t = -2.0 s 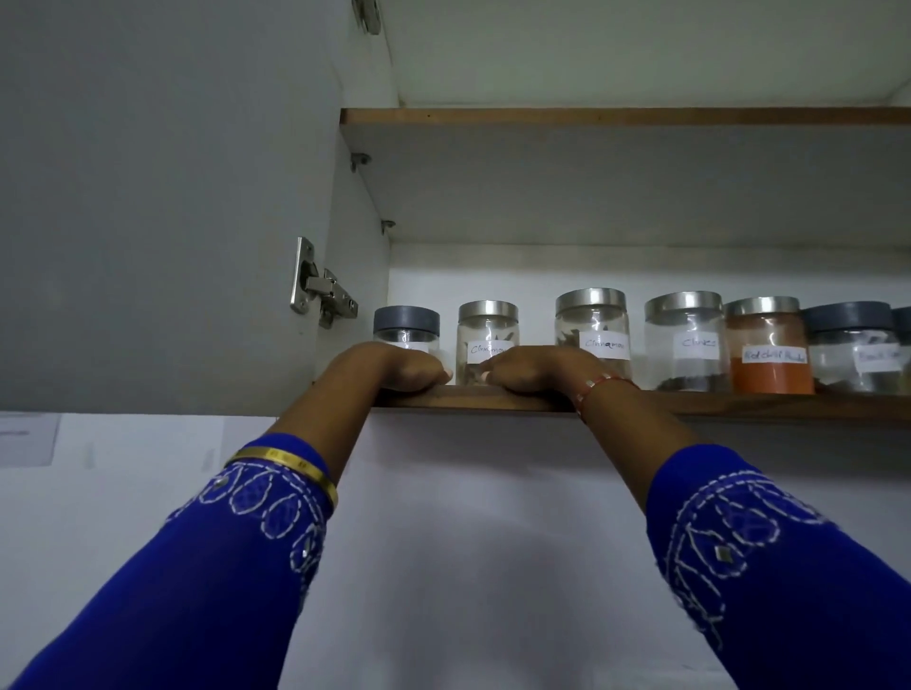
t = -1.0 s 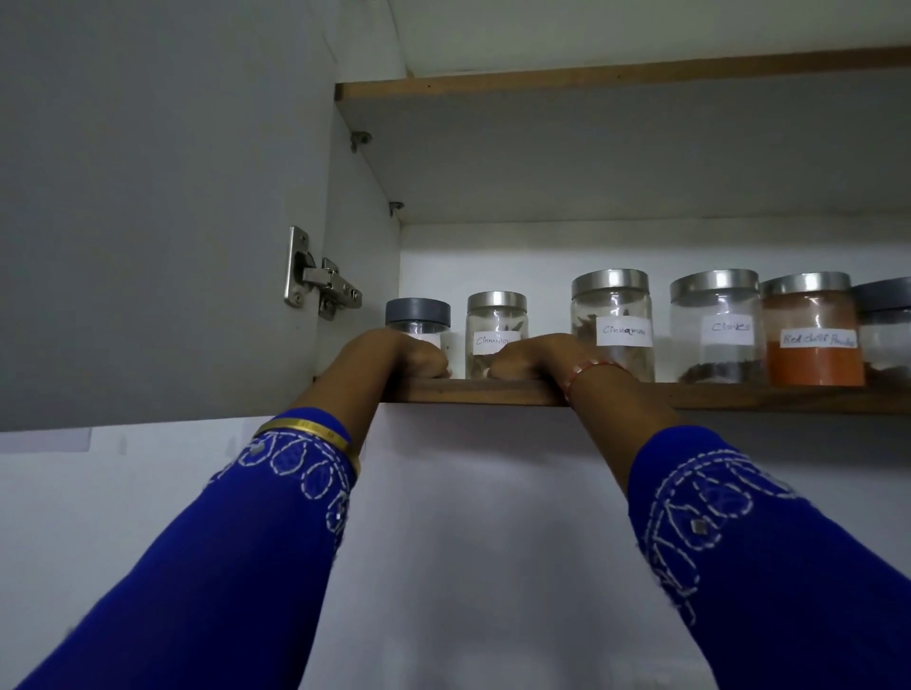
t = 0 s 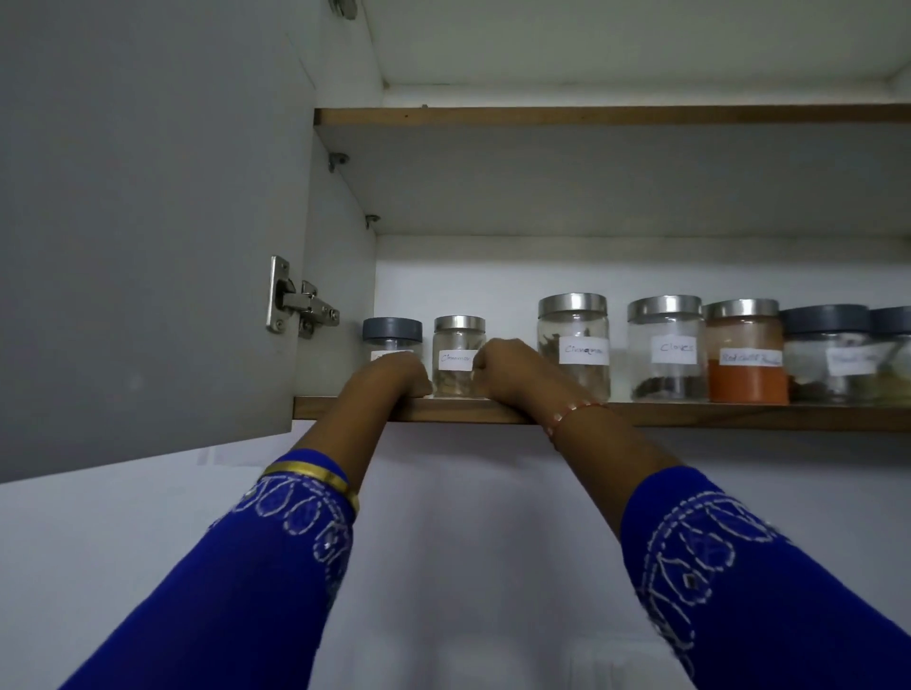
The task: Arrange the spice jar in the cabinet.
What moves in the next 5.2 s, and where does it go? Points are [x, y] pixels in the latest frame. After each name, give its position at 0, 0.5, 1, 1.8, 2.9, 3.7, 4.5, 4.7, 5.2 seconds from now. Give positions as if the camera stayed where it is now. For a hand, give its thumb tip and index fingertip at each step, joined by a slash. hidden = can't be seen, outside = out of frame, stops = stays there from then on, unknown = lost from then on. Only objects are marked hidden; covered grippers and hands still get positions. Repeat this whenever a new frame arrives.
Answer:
wide steel-lidded cinnamon jar: [574, 346] [586, 347] [567, 347] [520, 353] stops
steel-lidded cloves jar: [666, 349] [670, 347] [637, 348] [569, 355] [567, 354] [573, 351] stops
grey-lidded black pepper jar: [830, 354] [830, 354] [830, 354] [830, 354] [830, 354] [830, 354] [821, 346] [816, 349] [791, 351]
left hand: [425, 385]/[413, 388] [578, 374]/[604, 353] [646, 378]/[613, 382] [580, 393]/[567, 401] [571, 391]/[563, 402] [573, 384]/[564, 389] [654, 378]/[640, 380] [755, 387]/[740, 384] [830, 377]/[782, 358]
right hand: [477, 367]/[480, 377] [680, 358]/[682, 332] [651, 370]/[667, 356] [583, 396]/[594, 374] [581, 393]/[591, 382] [596, 386]/[598, 370] [828, 379]/[819, 384] [902, 386]/[906, 384] [831, 382]/[829, 362]

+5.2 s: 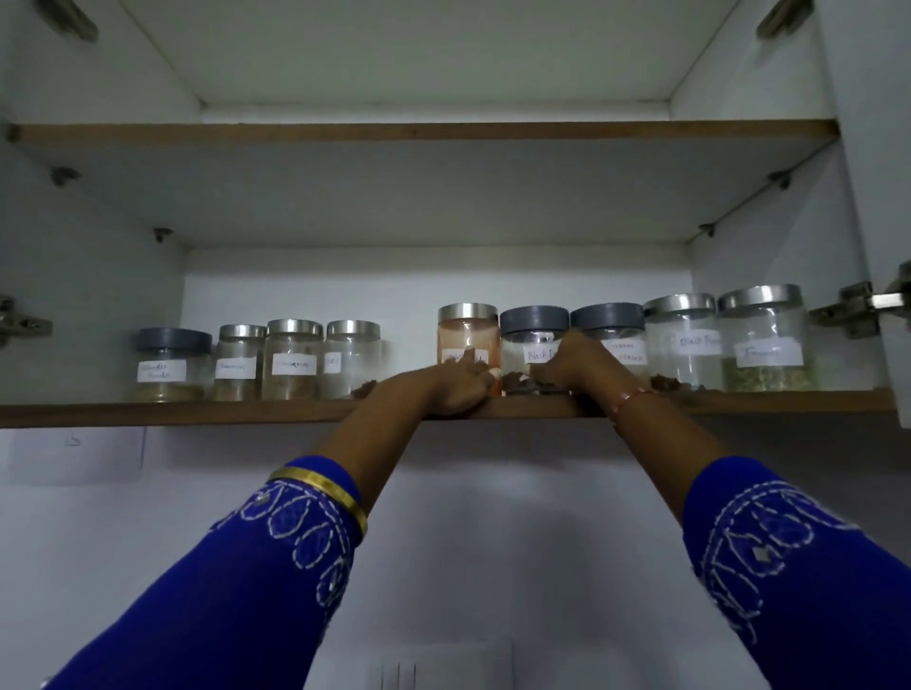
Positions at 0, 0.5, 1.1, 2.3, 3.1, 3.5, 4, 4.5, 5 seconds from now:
red chilli powder jar: [468, 349] [436, 353] [433, 353] stops
grey-lidded black pepper jar: [535, 350] [494, 359] [491, 359] stops
grey-lidded garam masala jar: [611, 346] [611, 346] [611, 346] [611, 346] [611, 346] [621, 348] [598, 347] [576, 352] [558, 356]
steel-lidded black pepper jar: [683, 343] [683, 343] [683, 343] [683, 343] [683, 343] [688, 338] [672, 344] [645, 351] [619, 355]
left hand: [498, 370]/[489, 356] [466, 390]/[465, 392] [453, 393]/[446, 393] [468, 367]/[451, 383] [484, 412]/[465, 398] [660, 391]/[622, 413] [695, 360]/[644, 359] [647, 386]/[633, 391] [609, 397]/[596, 404]
right hand: [529, 376]/[544, 358] [503, 383]/[504, 380] [491, 361]/[495, 331] [564, 377]/[565, 386] [570, 422]/[552, 371] [706, 371]/[708, 354] [701, 370]/[690, 334] [672, 381]/[663, 357] [647, 386]/[634, 368]

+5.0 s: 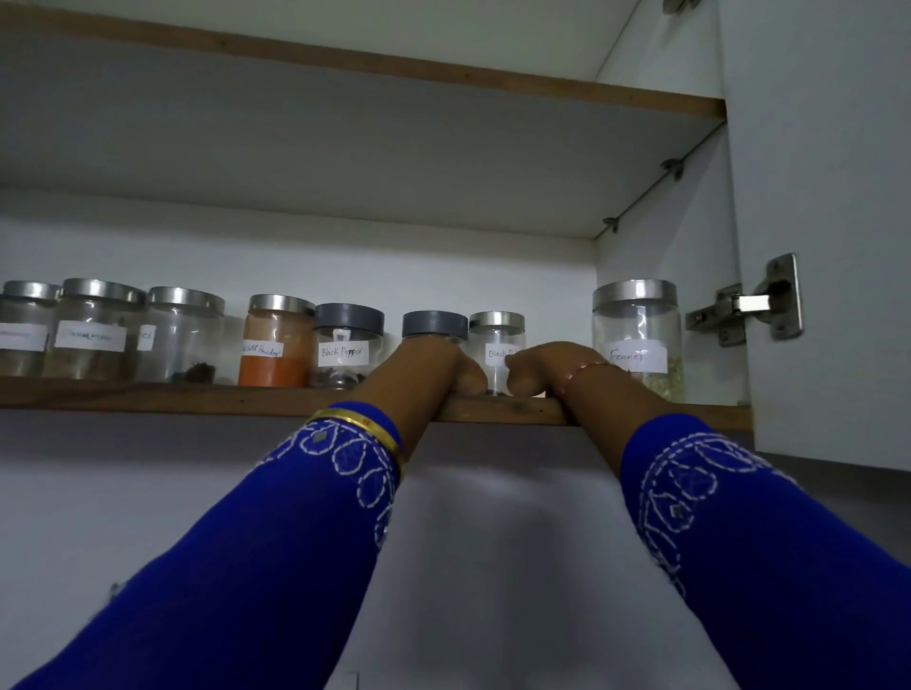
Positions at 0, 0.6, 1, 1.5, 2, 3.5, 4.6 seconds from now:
steel-lidded fennel jar: [638, 340] [638, 340] [638, 340] [638, 340] [627, 341] [569, 354] [571, 350]
left hand: [470, 398]/[459, 405] [465, 376]/[450, 377] [481, 354]/[452, 385] [555, 375]/[541, 396] [560, 383]/[551, 405] [556, 384]/[553, 381] [567, 462]/[549, 377]
right hand: [515, 387]/[511, 366] [532, 374]/[534, 384] [558, 371]/[567, 408] [662, 379]/[652, 321] [618, 364]/[663, 344] [584, 404]/[585, 397] [668, 455]/[662, 385]

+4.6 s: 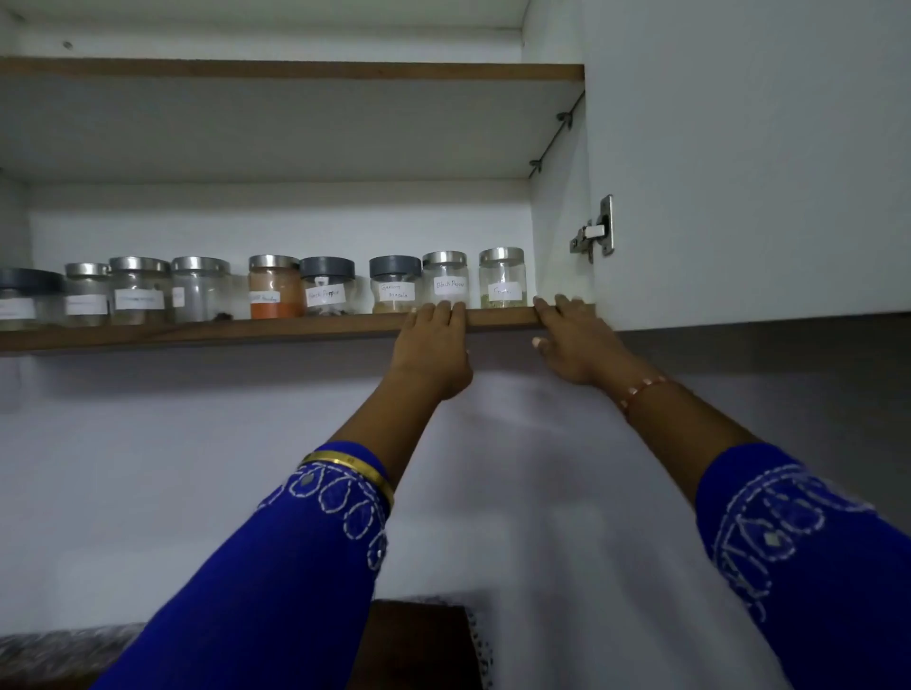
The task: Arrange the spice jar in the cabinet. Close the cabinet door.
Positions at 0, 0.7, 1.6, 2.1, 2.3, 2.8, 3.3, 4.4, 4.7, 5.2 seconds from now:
left-hinged wooden cabinet door: hidden hidden hidden hidden hidden hidden hidden outside outside [35, 135]
left hand: [464, 347]/[455, 296] [254, 367]/[262, 305] outside unknown
right hand: [534, 339]/[538, 294] [418, 349]/[437, 285] outside unknown

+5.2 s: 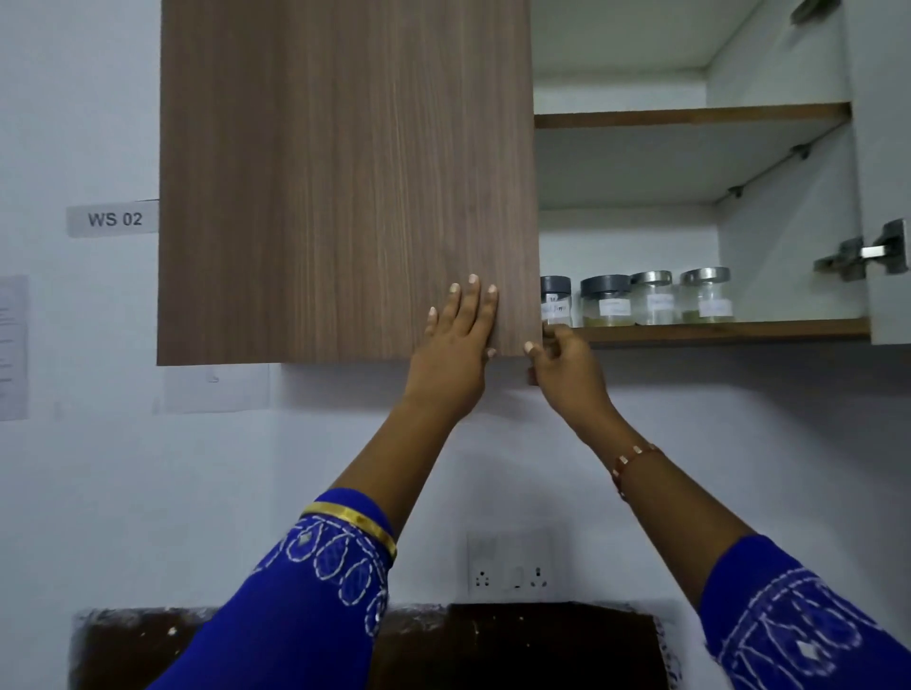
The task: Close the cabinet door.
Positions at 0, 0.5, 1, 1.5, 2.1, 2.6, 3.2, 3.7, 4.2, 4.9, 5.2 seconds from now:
left-hinged wooden cabinet door: [349, 178] [341, 191] [329, 223] [416, 213] stops
right-hinged wooden cabinet door: [883, 171] [883, 171] [883, 171] [883, 171] outside outside outside [847, 54] [741, 139] [678, 176] [675, 193]
left hand: [486, 340]/[485, 278] [470, 356]/[486, 291] [493, 358]/[489, 306] [772, 329]/[773, 262] outside unknown
right hand: [528, 339]/[532, 328] [527, 348]/[534, 337] [533, 354]/[533, 343] [854, 328]/[848, 316] unknown

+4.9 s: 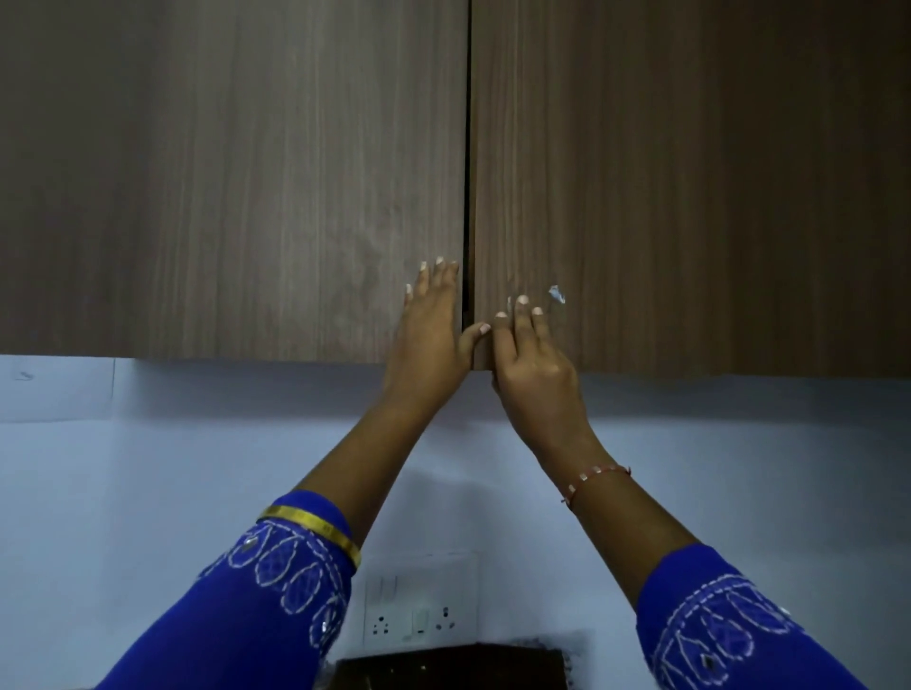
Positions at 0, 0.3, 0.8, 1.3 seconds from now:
right-hinged wooden cabinet door: [619, 185] [614, 204] [605, 215] [613, 261]
left hand: [481, 316]/[447, 254] [478, 319]/[460, 263] [474, 330]/[466, 275] [464, 374]/[466, 313]
right hand: [509, 371]/[512, 327] [516, 370]/[511, 328] [518, 381]/[504, 333] [514, 389]/[502, 324]

